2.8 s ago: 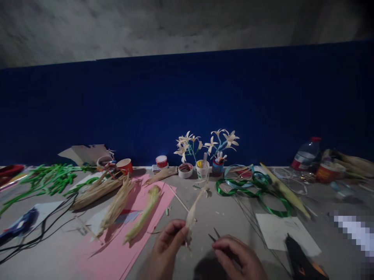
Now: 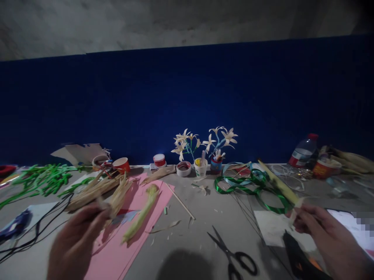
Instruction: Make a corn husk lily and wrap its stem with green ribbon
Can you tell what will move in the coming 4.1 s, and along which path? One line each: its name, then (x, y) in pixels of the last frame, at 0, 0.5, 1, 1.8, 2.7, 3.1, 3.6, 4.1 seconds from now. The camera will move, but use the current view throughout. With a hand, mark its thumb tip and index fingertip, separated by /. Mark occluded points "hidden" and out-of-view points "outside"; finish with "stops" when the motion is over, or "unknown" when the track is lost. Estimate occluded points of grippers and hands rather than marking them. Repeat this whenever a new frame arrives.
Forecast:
pale corn husk strip: (295, 212) (220, 240) (216, 241) (225, 251) (191, 231) (202, 243) (188, 232) (207, 231)
thin wooden stick: (181, 201) (181, 201) (181, 201) (181, 201) (181, 201) (181, 201) (178, 198) (188, 219)
left hand: (114, 206)/(109, 211) (178, 230)/(180, 223) (205, 238)/(215, 237) (222, 249)/(223, 269) (211, 241)/(210, 252) (202, 244)/(200, 253) (189, 239)/(189, 246) (205, 233)/(203, 245)
right hand: (294, 208)/(292, 210) (220, 241)/(224, 255) (219, 242)/(215, 242) (231, 248)/(227, 247) unknown

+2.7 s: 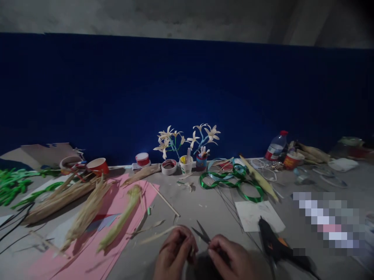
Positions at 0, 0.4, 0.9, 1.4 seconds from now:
pale corn husk strip: (174, 229) (185, 239) (171, 230) (190, 227)
thin wooden stick: (165, 201) (165, 201) (162, 197) (170, 218)
left hand: (193, 236)/(193, 247) (185, 241)/(184, 249) (172, 237)/(173, 244) (188, 229)/(187, 241)

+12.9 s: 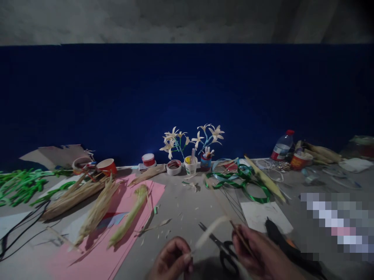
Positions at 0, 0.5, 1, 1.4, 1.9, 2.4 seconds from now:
pale corn husk strip: hidden hidden (214, 240) (216, 266) (216, 279) outside
thin wooden stick: (228, 215) (213, 220) stops
right hand: (237, 223)/(236, 251) (222, 223)/(216, 224) (210, 252)/(218, 263) (222, 271)/(219, 269) (222, 279)/(224, 275) outside/(232, 279)

